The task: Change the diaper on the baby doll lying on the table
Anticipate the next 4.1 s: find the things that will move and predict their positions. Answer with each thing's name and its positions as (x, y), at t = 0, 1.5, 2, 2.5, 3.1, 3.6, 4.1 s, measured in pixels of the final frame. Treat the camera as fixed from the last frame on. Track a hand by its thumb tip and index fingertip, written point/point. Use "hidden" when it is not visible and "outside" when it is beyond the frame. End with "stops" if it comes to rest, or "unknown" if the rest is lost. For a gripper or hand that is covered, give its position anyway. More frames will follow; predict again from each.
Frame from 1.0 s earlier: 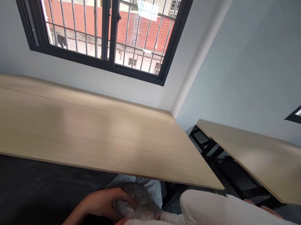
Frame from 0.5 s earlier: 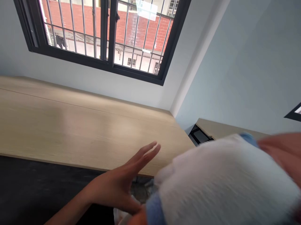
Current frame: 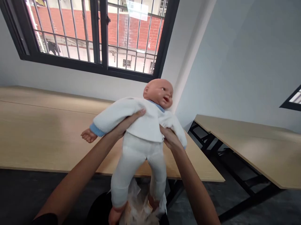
baby doll in white outfit: (146, 134) (140, 132) stops
right hand: (155, 122)/(152, 121) (146, 124)/(143, 124) (146, 125)/(143, 125) (149, 121)/(146, 125) (151, 136)/(152, 132) (150, 136)/(153, 137) (151, 135)/(154, 133)

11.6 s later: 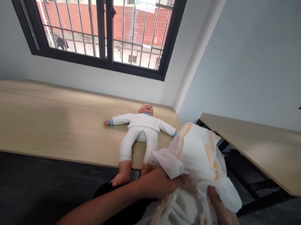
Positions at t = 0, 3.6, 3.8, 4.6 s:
white disposable diaper: (193, 172) hidden hidden (143, 153)
left hand: (194, 177)/(196, 165) (142, 137)/(157, 140) (141, 146)/(155, 146) (127, 139)/(131, 140)

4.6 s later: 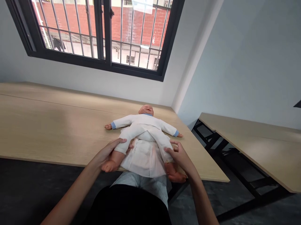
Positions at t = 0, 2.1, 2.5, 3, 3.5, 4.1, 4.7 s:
white disposable diaper: (145, 155) (147, 134) (148, 133) (147, 136) stops
left hand: (128, 141)/(132, 142) (140, 130)/(135, 136) (130, 122)/(130, 117) (149, 129)/(152, 124) (142, 120)/(141, 122) (161, 123)/(160, 122) (159, 125)/(157, 126)
right hand: (166, 149)/(170, 143) (144, 120)/(149, 123) (161, 112)/(162, 117) (154, 126)/(152, 122) (162, 119)/(161, 123) (161, 121)/(159, 125) (158, 123)/(156, 126)

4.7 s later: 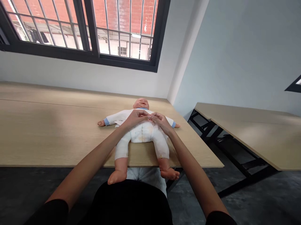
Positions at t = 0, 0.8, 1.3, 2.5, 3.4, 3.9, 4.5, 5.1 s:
left hand: (152, 118)/(151, 119) (156, 126)/(158, 124) (157, 134)/(159, 132) (157, 135)/(161, 127) (160, 130)/(155, 122) (148, 125)/(147, 121) (144, 125)/(146, 122) (126, 119)/(125, 120)
right hand: (151, 116)/(150, 119) (158, 114)/(158, 118) (163, 134)/(164, 133) (159, 120)/(164, 122) (151, 118)/(156, 122) (151, 114)/(146, 125) (152, 114)/(147, 124) (160, 109)/(155, 120)

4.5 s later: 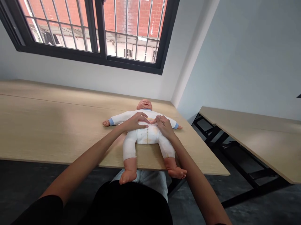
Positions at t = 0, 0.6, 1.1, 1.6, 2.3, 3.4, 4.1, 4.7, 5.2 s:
left hand: (147, 127)/(150, 124) (130, 120)/(129, 121) (122, 131)/(126, 130) (121, 129)/(127, 127) (121, 121)/(126, 119) (137, 118)/(137, 114) (139, 120)/(136, 123) (142, 125)/(142, 122) (144, 131)/(146, 125)
right hand: (156, 116)/(150, 126) (164, 112)/(159, 122) (162, 113)/(157, 122) (161, 114)/(157, 123) (128, 128)/(128, 127) (136, 119)/(136, 119) (142, 118)/(145, 121) (146, 121)/(149, 119) (153, 125)/(153, 122)

